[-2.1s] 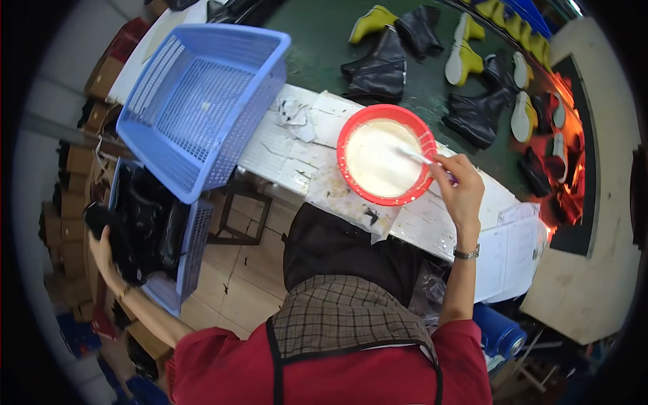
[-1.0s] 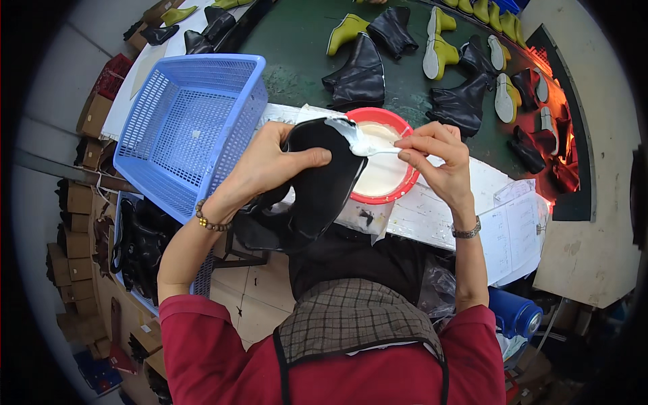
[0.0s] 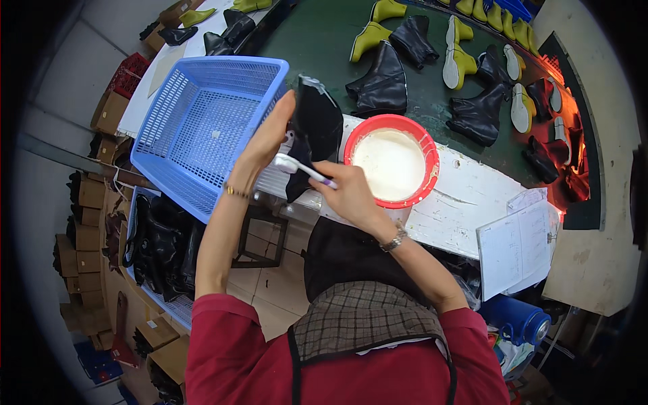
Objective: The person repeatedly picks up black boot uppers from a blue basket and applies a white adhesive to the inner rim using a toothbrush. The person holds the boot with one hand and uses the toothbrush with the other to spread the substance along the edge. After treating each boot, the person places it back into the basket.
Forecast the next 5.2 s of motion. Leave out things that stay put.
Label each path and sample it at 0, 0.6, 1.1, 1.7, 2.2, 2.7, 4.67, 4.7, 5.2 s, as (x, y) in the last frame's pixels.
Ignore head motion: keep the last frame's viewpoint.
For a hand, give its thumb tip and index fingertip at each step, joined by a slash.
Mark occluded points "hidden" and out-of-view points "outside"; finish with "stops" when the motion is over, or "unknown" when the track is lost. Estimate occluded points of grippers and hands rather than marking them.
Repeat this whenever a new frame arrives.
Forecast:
white and purple toothbrush: (306, 170) (415, 167) (436, 145) (404, 182) (407, 164) (402, 139) (380, 143) (381, 141) (416, 161)
black boot upper: (315, 134) (322, 133) (374, 170) (352, 111) (332, 116) (324, 178) (358, 206) (356, 205) (330, 181)
left hand: (297, 109)/(289, 98) (312, 179)/(298, 128) (343, 219)/(352, 167) (344, 155)/(317, 104) (311, 166)/(305, 128) (262, 209)/(294, 187) (294, 227)/(325, 212) (292, 226)/(324, 211) (260, 218)/(277, 200)
right hand: (312, 183)/(311, 167) (423, 170)/(424, 163) (443, 152)/(446, 147) (414, 188)/(416, 175) (419, 172)/(419, 166) (416, 147)/(418, 135) (401, 142)/(399, 132) (401, 144)/(399, 133) (423, 164)/(425, 153)

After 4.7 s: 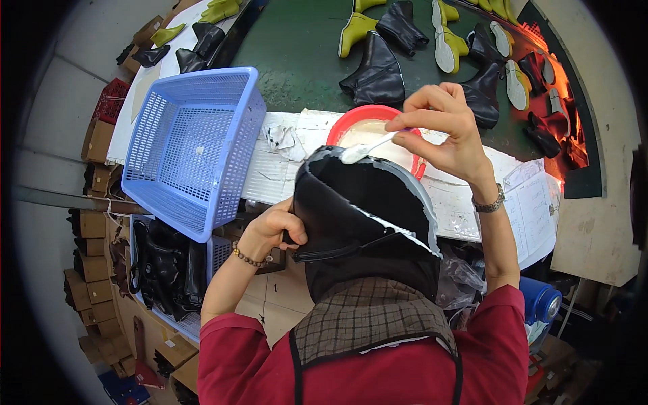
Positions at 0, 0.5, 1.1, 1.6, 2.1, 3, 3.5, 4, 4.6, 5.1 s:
white and purple toothbrush: (381, 141) (418, 155) (417, 132) (389, 153) (432, 80) (450, 129) (450, 121) (448, 124) (455, 102) (451, 106)
black boot upper: (360, 208) (330, 185) (340, 148) (329, 129) (284, 110) (314, 24) (322, 23) stops
black boot upper: hidden hidden hidden hidden hidden hidden (181, 258) (178, 267) (191, 191) (140, 188)
left hand: (296, 238)/(327, 217) (262, 233)/(277, 213) (314, 193)/(316, 159) (314, 178)/(311, 146) (289, 154)/(292, 136) (324, 39)/(318, 40) (148, 235)/(139, 223) (175, 280)/(166, 269) (163, 245)/(153, 213) (144, 238)/(117, 224)
right hand: (402, 141)/(399, 130) (426, 158)/(427, 147) (427, 143)/(426, 129) (402, 161)/(401, 150) (439, 101)/(437, 92) (450, 134)/(448, 143) (450, 125)/(448, 140) (449, 127)/(447, 139) (451, 117)/(443, 116) (429, 108)/(419, 108)

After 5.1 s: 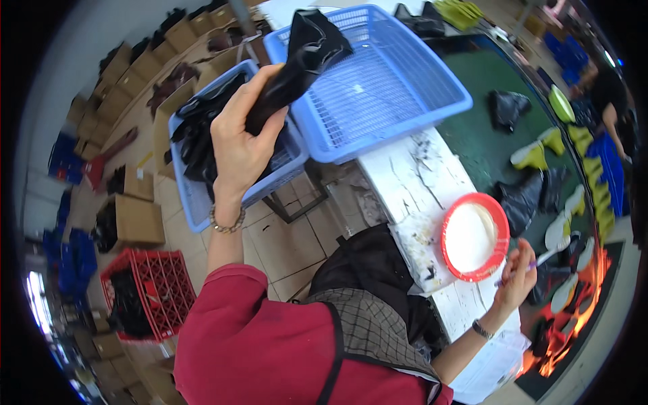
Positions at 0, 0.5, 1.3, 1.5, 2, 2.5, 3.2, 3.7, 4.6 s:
white and purple toothbrush: (537, 262) (537, 274) (532, 218) (534, 233) (544, 263) (535, 266) (500, 226) (514, 240) (500, 256)
black boot upper: (302, 63) (384, 93) stops
black boot upper: hidden (221, 99) (258, 92) (301, 59) (340, 93) stops
black boot upper: hidden hidden hidden hidden (208, 111) (221, 100) (426, 258) (447, 259) (434, 248)
left hand: (282, 108)/(276, 67) (212, 84)/(213, 65) (219, 83)/(233, 67) (256, 37)/(266, 36) (218, 112)/(211, 103) (213, 103)/(204, 87) (427, 263)/(425, 276) (425, 279)/(442, 260) (436, 220)/(422, 248)
right hand: (527, 250)/(520, 242) (528, 267)/(523, 263) (514, 217)/(505, 214) (520, 231)/(513, 226) (533, 258)/(527, 253) (522, 263)/(515, 261) (471, 236)/(474, 239) (485, 240)/(488, 243) (501, 266)/(509, 258)

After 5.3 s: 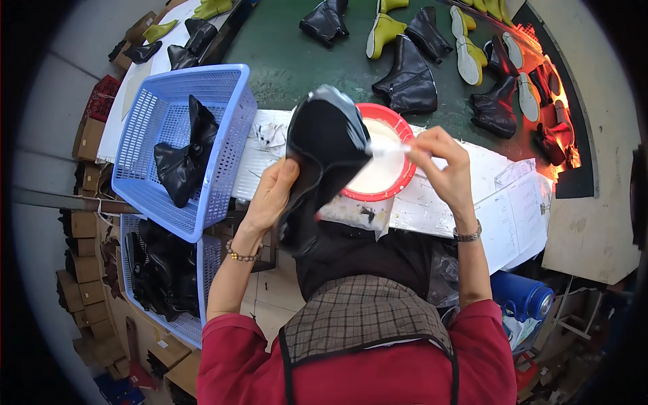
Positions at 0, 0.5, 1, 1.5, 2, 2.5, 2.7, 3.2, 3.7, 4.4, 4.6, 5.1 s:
white and purple toothbrush: (397, 149) (408, 130) (403, 143) (406, 153) (405, 128) (397, 143) (384, 172) (370, 170) (391, 155) (393, 159) (373, 145) (359, 150)
black boot upper: (322, 162) (318, 152) (315, 163) (319, 159) (322, 162) (323, 141) (313, 122) (288, 100) (290, 147) (280, 179) (300, 194) (326, 211)
left hand: (286, 161)/(311, 167) (285, 152)/(296, 146) (284, 156)/(303, 159) (292, 144)/(320, 148) (289, 147)/(313, 155) (300, 140)/(302, 121) (288, 127)/(281, 102) (265, 98)/(249, 71) (289, 138)/(283, 101) (253, 180)/(281, 184) (289, 214)/(301, 195) (316, 228)/(328, 190)
right hand: (407, 155)/(407, 141) (363, 160)/(369, 130) (416, 149)/(418, 142) (416, 154)/(417, 141) (416, 134)/(417, 121) (405, 151)/(407, 139) (396, 175)/(395, 165) (381, 176)/(382, 161) (400, 153)/(403, 153) (404, 162)/(404, 151) (387, 148)/(386, 138) (375, 150)/(371, 137)

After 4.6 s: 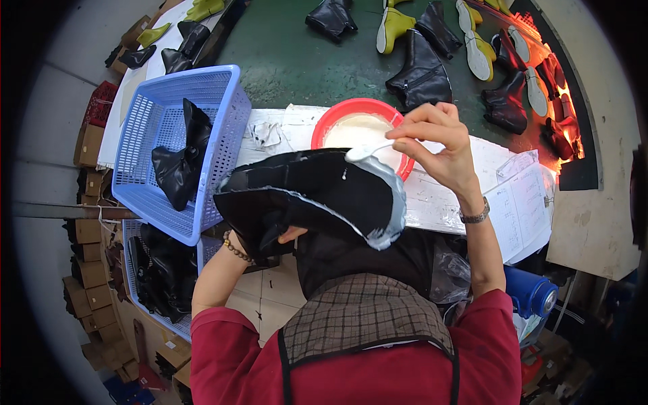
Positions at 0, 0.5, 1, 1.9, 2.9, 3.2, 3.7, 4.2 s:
white and purple toothbrush: (381, 146) (366, 151) (333, 162) (453, 121) (459, 126) (449, 118) (399, 148) (397, 147)
black boot upper: (176, 175) (176, 175) (176, 175) (176, 175) (176, 175) (181, 171) (122, 86) (294, 196)
black boot upper: (304, 199) (335, 217) (354, 228) (275, 108) (347, 62) stops
left hand: (293, 220)/(305, 198) (321, 233)/(333, 193) (348, 235)/(361, 207) (281, 93)/(301, 99) (327, 64)/(328, 41) (206, 137)/(170, 113) (113, 102)/(114, 92) (295, 196)/(296, 182)
right hand: (396, 148)/(394, 138) (383, 151)/(379, 137) (351, 157)/(350, 148) (454, 124)/(445, 127) (457, 131)/(450, 129) (450, 125)/(441, 124) (407, 151)/(411, 148) (415, 150)/(414, 137)

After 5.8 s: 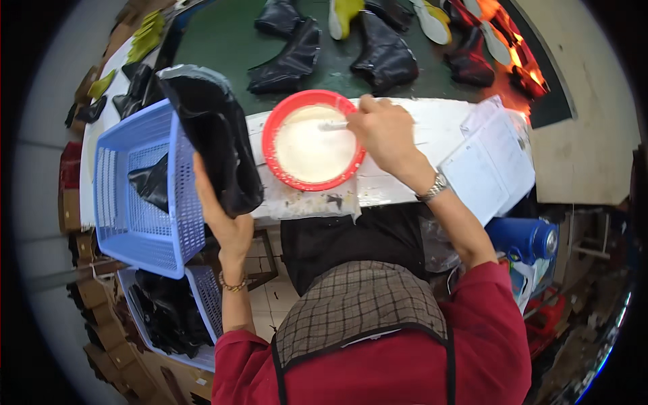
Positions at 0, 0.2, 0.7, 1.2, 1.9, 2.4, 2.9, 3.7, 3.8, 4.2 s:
white and purple toothbrush: (342, 126) (346, 133) (372, 122) (350, 111) (347, 138) (328, 116) (323, 124) (323, 133) (331, 133) (353, 127)
black boot upper: (216, 137) (226, 132) (267, 122) (279, 118) (249, 112) (256, 178) (276, 189) (292, 193) (279, 192) (273, 189)
left hand: (241, 188)/(201, 154) (232, 186)/(202, 149) (262, 184)/(237, 140) (282, 179)/(245, 139) (242, 166)/(226, 129) (218, 221)/(223, 209) (230, 225)/(234, 209) (242, 231)/(244, 224) (234, 230)/(237, 218) (234, 225)/(239, 212)
right hand: (355, 127)/(356, 122) (362, 137)/(364, 135) (382, 132)/(382, 126) (365, 118)/(365, 105) (366, 140)/(365, 138) (343, 118)/(338, 107) (342, 121)/(337, 116) (344, 130)/(338, 122) (351, 131)/(347, 123) (365, 122)/(369, 120)

